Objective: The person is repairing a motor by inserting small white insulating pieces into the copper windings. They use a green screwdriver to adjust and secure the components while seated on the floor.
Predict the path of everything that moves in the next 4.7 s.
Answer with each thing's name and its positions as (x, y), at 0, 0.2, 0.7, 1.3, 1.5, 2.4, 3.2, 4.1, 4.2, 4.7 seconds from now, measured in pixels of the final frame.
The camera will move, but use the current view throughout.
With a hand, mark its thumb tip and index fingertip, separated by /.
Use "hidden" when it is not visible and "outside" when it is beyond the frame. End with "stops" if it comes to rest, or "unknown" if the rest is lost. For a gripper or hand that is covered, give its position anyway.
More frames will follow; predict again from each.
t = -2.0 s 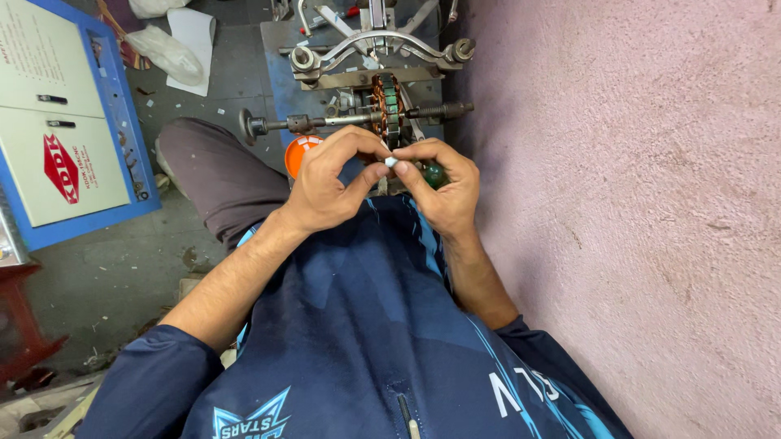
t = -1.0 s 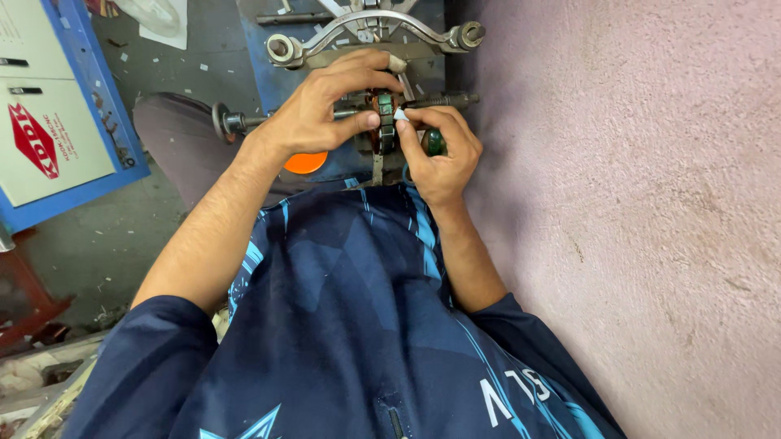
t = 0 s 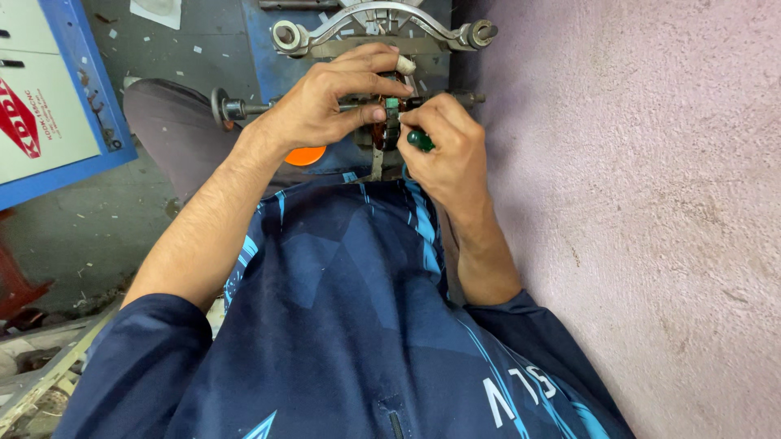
green-handled screwdriver: (421, 140) (442, 109) (446, 104) (440, 100) (436, 100) (475, 125) (447, 146) (468, 101) (464, 100) (445, 133)
left hand: (383, 120)/(405, 89) (383, 120)/(405, 88) (380, 135)/(404, 88) (376, 135)/(398, 90) (373, 134)/(398, 90) (387, 109)/(400, 62) (386, 128)/(406, 82) (393, 122)/(412, 86) (393, 121)/(412, 83) (394, 114)/(412, 73)
right hand: (407, 125)/(410, 118) (402, 124)/(409, 117) (410, 120)/(411, 108) (398, 116)/(408, 106) (397, 114)/(407, 104) (489, 125)/(517, 108) (424, 134)/(468, 152) (443, 100)/(501, 84) (440, 100)/(496, 84) (427, 118)/(472, 122)

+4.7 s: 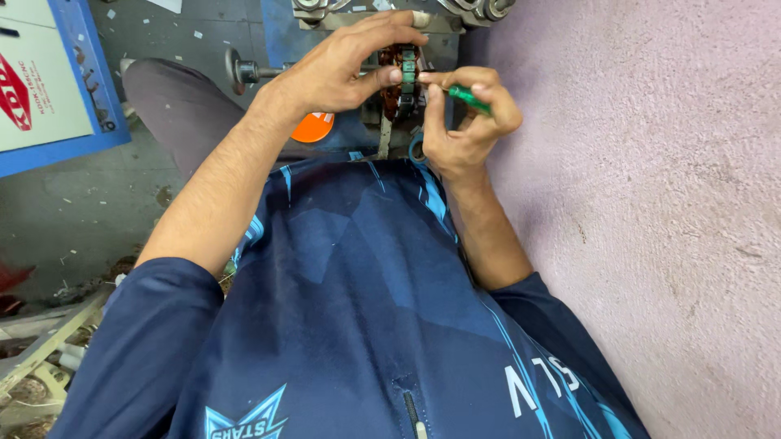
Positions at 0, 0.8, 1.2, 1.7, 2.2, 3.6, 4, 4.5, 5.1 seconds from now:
green-handled screwdriver: (455, 91) (433, 122) (421, 132) (405, 146) (411, 128) (452, 125) (449, 126) (449, 125) (435, 116)
copper-wound motor stator: (405, 80) (390, 64) (390, 64) (390, 64) (390, 64) (398, 86) (401, 94) stops
small white insulating piece: hidden hidden (339, 131) (360, 127) (382, 121) (419, 90) stops
left hand: (402, 76)/(422, 30) (305, 127)/(310, 113) (338, 136)/(337, 132) (353, 129)/(347, 120) (373, 116)/(373, 108) (387, 94)/(404, 44) (389, 101)/(413, 65) (393, 100)/(410, 68) (397, 90)/(415, 65)
right hand: (437, 78)/(484, 76) (411, 105)/(431, 77) (356, 139)/(346, 129) (370, 128)/(370, 121) (388, 117)/(393, 111) (422, 96)/(430, 86) (420, 97)/(429, 89) (419, 97)/(428, 91) (419, 99)/(421, 91)

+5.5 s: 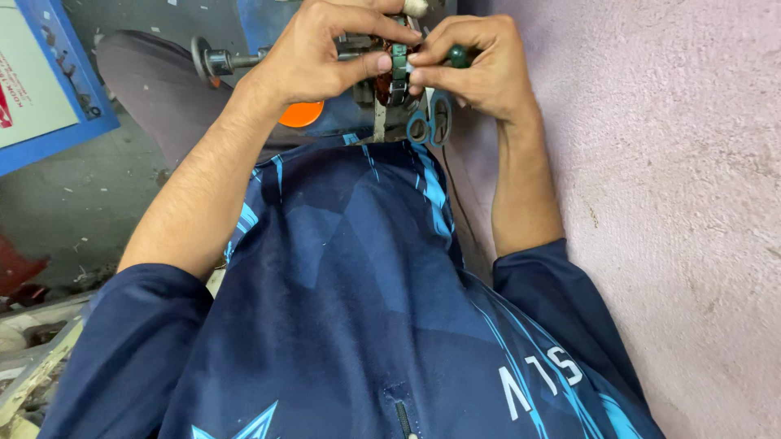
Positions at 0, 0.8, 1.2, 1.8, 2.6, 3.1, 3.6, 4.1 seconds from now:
green-handled screwdriver: (456, 57) (455, 34) (453, 130) (481, 104) (468, 81) (488, 50) (477, 71) (457, 122)
left hand: (388, 65)/(409, 33) (383, 79)/(404, 26) (384, 50)/outside (395, 68)/(418, 12) (400, 81)/(417, 18) (401, 68)/outside (386, 58)/outside (296, 91)/(286, 78)
right hand: (416, 74)/(421, 61) (404, 56)/(428, 39) (473, 113)/(488, 84) (456, 92)/(522, 99) (451, 77)/(510, 82) (458, 46)/(523, 25) (460, 64)/(523, 73) (438, 104)/(435, 80)

